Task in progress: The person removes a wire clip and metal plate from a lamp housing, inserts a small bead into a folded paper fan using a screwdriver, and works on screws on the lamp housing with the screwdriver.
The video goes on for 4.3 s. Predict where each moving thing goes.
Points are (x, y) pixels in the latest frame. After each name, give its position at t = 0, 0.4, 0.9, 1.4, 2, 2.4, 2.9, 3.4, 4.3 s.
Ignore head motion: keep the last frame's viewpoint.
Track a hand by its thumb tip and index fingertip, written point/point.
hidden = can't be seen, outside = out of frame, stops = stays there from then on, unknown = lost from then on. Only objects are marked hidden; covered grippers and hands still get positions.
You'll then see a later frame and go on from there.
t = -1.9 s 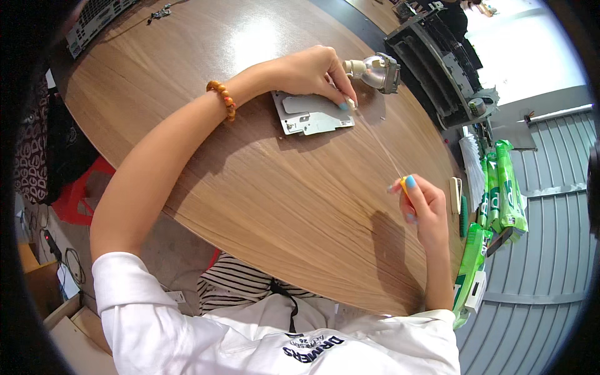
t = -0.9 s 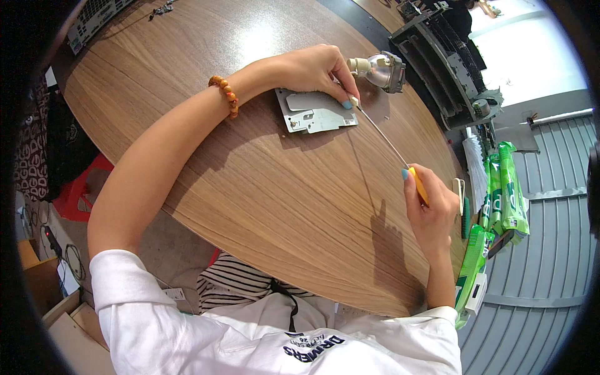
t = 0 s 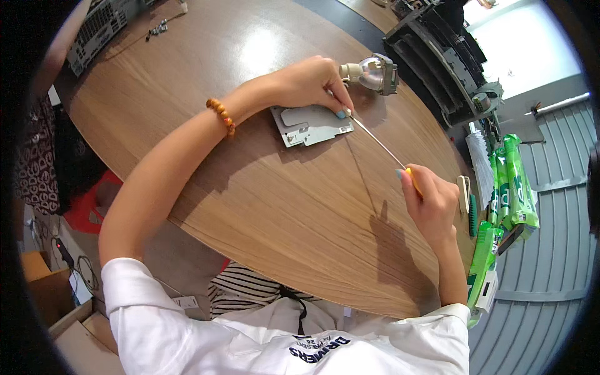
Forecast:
yellow and red screwdriver: (404, 168) (401, 167) (391, 157) (391, 157) (391, 157) (391, 157) (391, 157) (408, 170) (437, 163)
white wire connector: (347, 112) (356, 119) (357, 123) hidden hidden hidden (352, 118) (354, 102) (381, 160)
left hand: (336, 112)/(350, 110) (340, 116)/(352, 112) (299, 101)/(317, 101) (294, 94)/(308, 94) (290, 91)/(304, 90) (295, 92)/(307, 91) (300, 99)/(313, 98) (324, 92)/(334, 89) (331, 76)/(333, 61)
right hand: (402, 172)/(411, 174) (403, 174)/(410, 171) (485, 213)/(498, 210) (502, 225)/(502, 236) (506, 253)/(508, 255) (509, 254)/(513, 255) (445, 183)/(452, 169) (429, 181)/(421, 183) (451, 175)/(444, 162)

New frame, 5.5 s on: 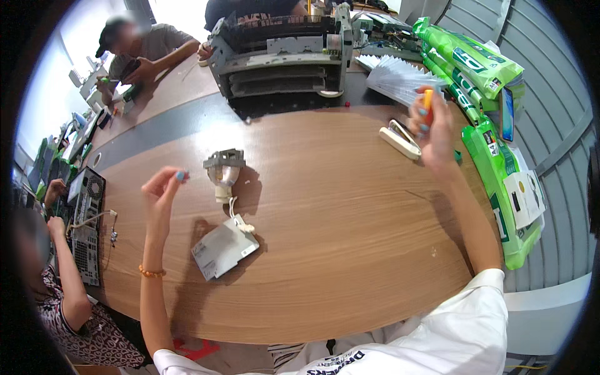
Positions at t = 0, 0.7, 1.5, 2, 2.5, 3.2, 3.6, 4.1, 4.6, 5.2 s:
yellow and red screwdriver: (427, 114) (452, 104) (431, 224) (433, 225) (435, 226) (358, 198) (370, 187) stops
small red bead: (347, 104) (345, 171) (337, 263) (339, 265) stops
left hand: (181, 177)/(188, 171) (342, 103)/(341, 98) (335, 266)/(336, 258) (337, 268)/(338, 261) (338, 270)/(337, 262) outside outside outside (285, 372)/(292, 364) (289, 355)/(296, 346)
right hand: (435, 89)/(419, 93) (470, 75)/(456, 85) (438, 204)/(425, 244) unknown

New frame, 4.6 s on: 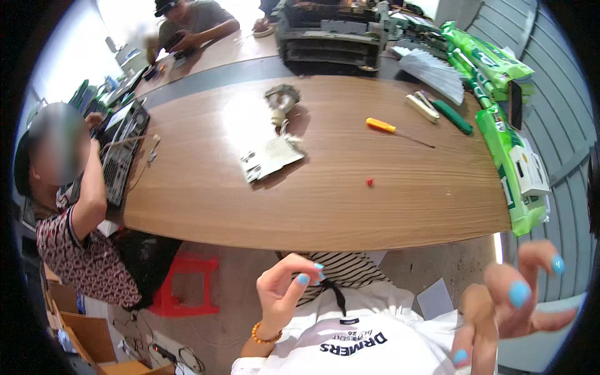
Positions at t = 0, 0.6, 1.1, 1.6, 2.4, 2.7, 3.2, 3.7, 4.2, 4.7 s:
small red bead: (369, 183) (369, 183) (369, 183) (369, 183) (369, 183) (363, 182) (383, 168) (399, 160) (431, 110) hidden
left hand: (301, 276)/(310, 269) (310, 253)/(316, 251) (306, 237)/(309, 239) (298, 237)/(299, 230) (278, 222)/(278, 216) (279, 224)/(278, 218) (276, 224)/(277, 221) stops
right hand: (568, 297)/(541, 234) (551, 332)/(558, 291) (535, 348)/(566, 306) (539, 283)/(553, 232) (376, 199)/(374, 179) (368, 197)/(371, 185) (388, 183)/(391, 171) (402, 176)/(404, 163) (433, 117)/(436, 113) (415, 89)/(420, 89)

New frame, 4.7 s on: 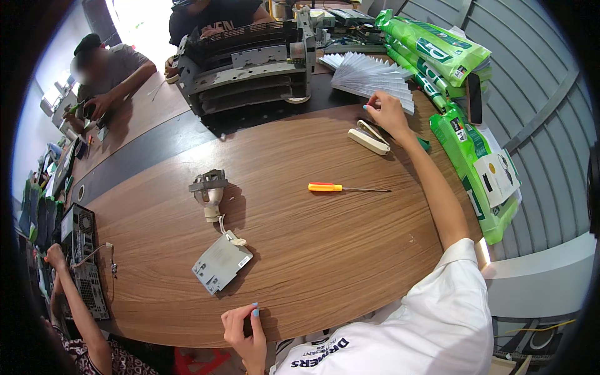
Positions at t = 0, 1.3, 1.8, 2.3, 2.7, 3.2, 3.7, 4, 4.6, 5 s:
small red bead: hidden (353, 253) (338, 257) (341, 251) (342, 243) (341, 241) (332, 261) stops
folded paper fan: (373, 79) (295, 218) (298, 218) stops
left hand: (254, 312)/(254, 309) (313, 270)/(316, 263) (316, 274)/(317, 268) (314, 272)/(322, 261) (317, 273)/(322, 264) (316, 277)/(323, 265) (318, 278)/(323, 264) (318, 278)/(322, 265) stops
right hand: (367, 106)/(372, 104) (363, 254)/(361, 245) (347, 261)/(346, 252) (351, 254)/(348, 246) (352, 243)/(349, 235) (353, 242)/(346, 234) (351, 261)/(343, 255) (352, 259)/(348, 254) (355, 256)/(349, 252) (376, 162)/(374, 155)

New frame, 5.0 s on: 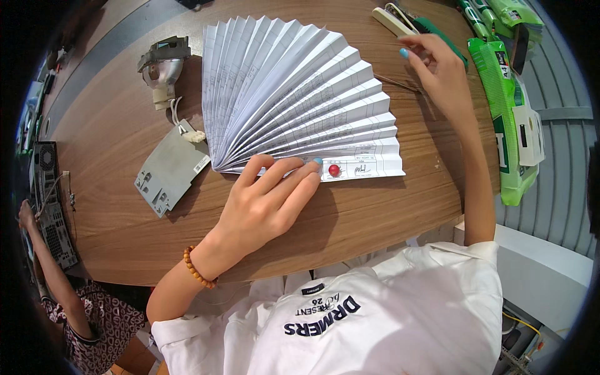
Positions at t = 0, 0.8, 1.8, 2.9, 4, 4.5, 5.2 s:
yellow and red screwdriver: (386, 81) (386, 81) (448, 104) (383, 151) stops
left hand: (300, 189)/(307, 176) (302, 191)/(310, 177) (303, 194)/(315, 169) (308, 189)/(318, 172) (307, 193)/(325, 169) stops
right hand: (406, 52)/(404, 44) (388, 50)/(389, 40) (464, 60)/(453, 117) (395, 120)/(389, 170) (401, 122)/(390, 174) (399, 117)/(388, 171) (405, 119)/(387, 172)

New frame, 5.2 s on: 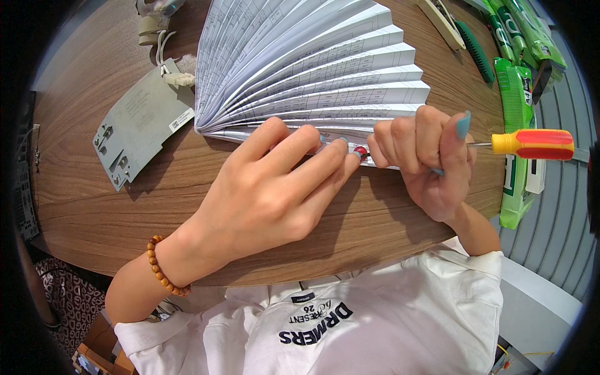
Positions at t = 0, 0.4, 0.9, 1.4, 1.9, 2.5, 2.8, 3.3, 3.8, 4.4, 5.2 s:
yellow and red screwdriver: (485, 144) (491, 140) (485, 142) (483, 143) (495, 140) (469, 131) (461, 142) (460, 142) (462, 155) (464, 162) (465, 165)
small red bead: (361, 153) (361, 153) (361, 153) (361, 153) (373, 151) (348, 155) (343, 156) (343, 156) (341, 160) hidden hidden
left hand: (315, 177)/(342, 152) (316, 180)/(343, 153) (319, 177)/(344, 153) (319, 177)/(341, 153) (315, 182)/(342, 154) (326, 168)/(332, 153) (320, 166)/(330, 139) (313, 170)/(331, 125) (313, 172)/(324, 153) unknown
right hand: (480, 113)/(434, 172) (486, 108)/(444, 167) (479, 109)/(436, 170) (472, 115)/(432, 172) (482, 105)/(445, 166) (440, 100)/(412, 154) (391, 136)/(394, 147) (386, 145)/(388, 147) (382, 154)/(386, 157) (388, 155)/(393, 160) (389, 155)/(400, 163)

